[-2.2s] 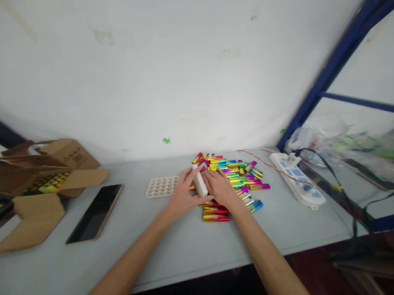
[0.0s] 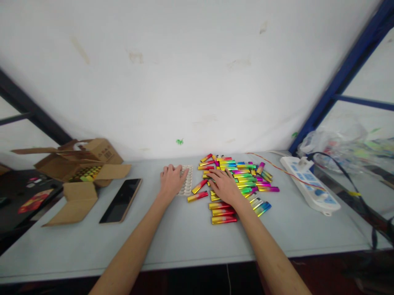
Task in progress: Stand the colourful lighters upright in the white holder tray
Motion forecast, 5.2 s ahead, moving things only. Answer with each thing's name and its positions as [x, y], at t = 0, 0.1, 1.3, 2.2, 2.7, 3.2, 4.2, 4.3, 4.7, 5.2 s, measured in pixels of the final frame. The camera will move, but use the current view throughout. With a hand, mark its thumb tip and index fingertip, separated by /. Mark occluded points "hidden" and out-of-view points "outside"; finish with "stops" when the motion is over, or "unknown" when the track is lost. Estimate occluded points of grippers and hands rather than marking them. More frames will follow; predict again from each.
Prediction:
white holder tray: [180, 180] [180, 180] [192, 178] [192, 179] [189, 178] [187, 180] [188, 182] stops
red and gold lighter: hidden hidden hidden [200, 173] [183, 164] [170, 168] [170, 171] [170, 169] [171, 163] [178, 167]
left hand: [187, 170]/[182, 171] [187, 171]/[182, 171] [195, 167]/[188, 165] [191, 166]/[192, 167] [184, 161]/[189, 164] [167, 158]/[173, 170] [171, 163]/[172, 174] [169, 159]/[173, 171] [173, 160]/[174, 159] [180, 167]/[180, 165]
right hand: [210, 181]/[205, 175] [210, 181]/[205, 175] [201, 189]/[208, 183] [198, 180]/[201, 181] [200, 179]/[199, 177] [195, 176]/[195, 175] [198, 182]/[194, 181] stops

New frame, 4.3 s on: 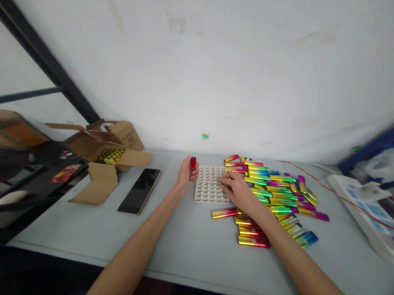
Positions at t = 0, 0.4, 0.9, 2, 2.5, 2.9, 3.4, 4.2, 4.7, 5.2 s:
red and gold lighter: [193, 166] [194, 159] [201, 163] stops
red and gold lighter: hidden hidden hidden [234, 167] [222, 176] [214, 170] [197, 168] [192, 161] [197, 163] [200, 163]
left hand: [194, 155]/[197, 168] [199, 156]/[198, 155] [204, 165]/[203, 162] [208, 169]/[208, 172] [226, 181]/[227, 177] [221, 171]/[221, 170] [207, 163]/[201, 174] [201, 157]/[196, 158] [201, 157]/[202, 156] [204, 163]/[202, 160]
right hand: [222, 185]/[216, 183] [221, 185]/[216, 184] [220, 186]/[215, 184] [237, 170]/[238, 170] [226, 177]/[229, 172] [231, 174]/[229, 176] [224, 183]/[220, 182] [220, 186]/[216, 182] stops

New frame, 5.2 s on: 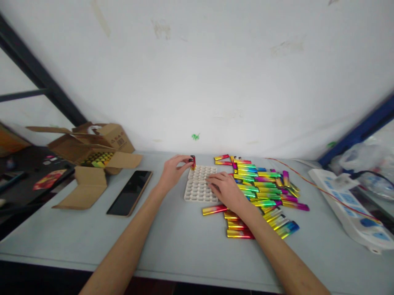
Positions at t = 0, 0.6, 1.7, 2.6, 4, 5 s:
red and gold lighter: hidden hidden hidden hidden [220, 172] [200, 168]
left hand: [193, 163]/[192, 160] [196, 161]/[195, 158] [198, 158]/[196, 156] [198, 166]/[194, 160] [215, 178]/[216, 169] [206, 163]/[205, 170]
right hand: [209, 185]/[204, 183] [208, 184]/[204, 183] [208, 184]/[204, 183] [222, 171]/[216, 168] [225, 174]/[223, 172] [221, 170]/[218, 168]

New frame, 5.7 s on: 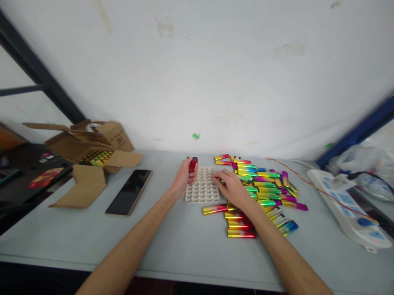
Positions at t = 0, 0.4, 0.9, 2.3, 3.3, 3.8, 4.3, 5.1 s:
red and gold lighter: [193, 167] [192, 159] [201, 162] hidden [200, 163] stops
red and gold lighter: hidden hidden hidden [222, 162] [206, 167] [197, 172] [193, 167] [208, 145]
left hand: [195, 158]/[195, 171] [195, 153]/[198, 153] [202, 162]/[203, 159] [200, 168]/[205, 162] [213, 171]/[212, 170] [201, 158]/[203, 174] [202, 161]/[198, 171] [217, 144]/[210, 146]
right hand: [215, 180]/[211, 179] [209, 185]/[204, 180] [208, 186]/[203, 183] [227, 164]/[226, 162] [222, 178]/[218, 173] [214, 186]/[209, 180] [215, 184]/[210, 176] [209, 188]/[205, 183]

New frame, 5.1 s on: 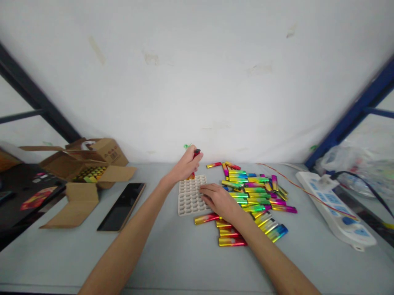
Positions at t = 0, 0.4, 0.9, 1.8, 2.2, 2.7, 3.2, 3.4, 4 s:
red and gold lighter: [196, 156] [197, 167] [197, 170] hidden hidden [197, 172] stops
red and gold lighter: [214, 166] [214, 166] [214, 166] [217, 164] [211, 149] [181, 181] [178, 185] [177, 183] [204, 165]
left hand: [205, 154]/[198, 156] [202, 168]/[199, 167] [201, 174]/[198, 172] [221, 167]/[220, 160] [216, 152]/[216, 152] [191, 177]/[183, 190] [181, 176]/[178, 189] [180, 173]/[179, 187] [208, 166]/[206, 163]

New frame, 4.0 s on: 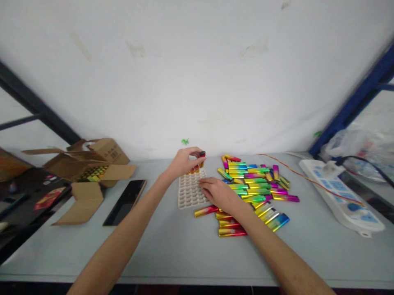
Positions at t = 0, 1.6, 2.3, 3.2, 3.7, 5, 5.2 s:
red and gold lighter: [234, 159] [233, 153] [176, 174] [171, 172] [173, 171] [177, 170] [175, 173]
left hand: [205, 159]/[204, 157] [233, 156]/[233, 158] [186, 169]/[181, 183] [180, 167]/[176, 171] [178, 167]/[175, 169] [185, 168]/[178, 171] [185, 169]/[176, 175]

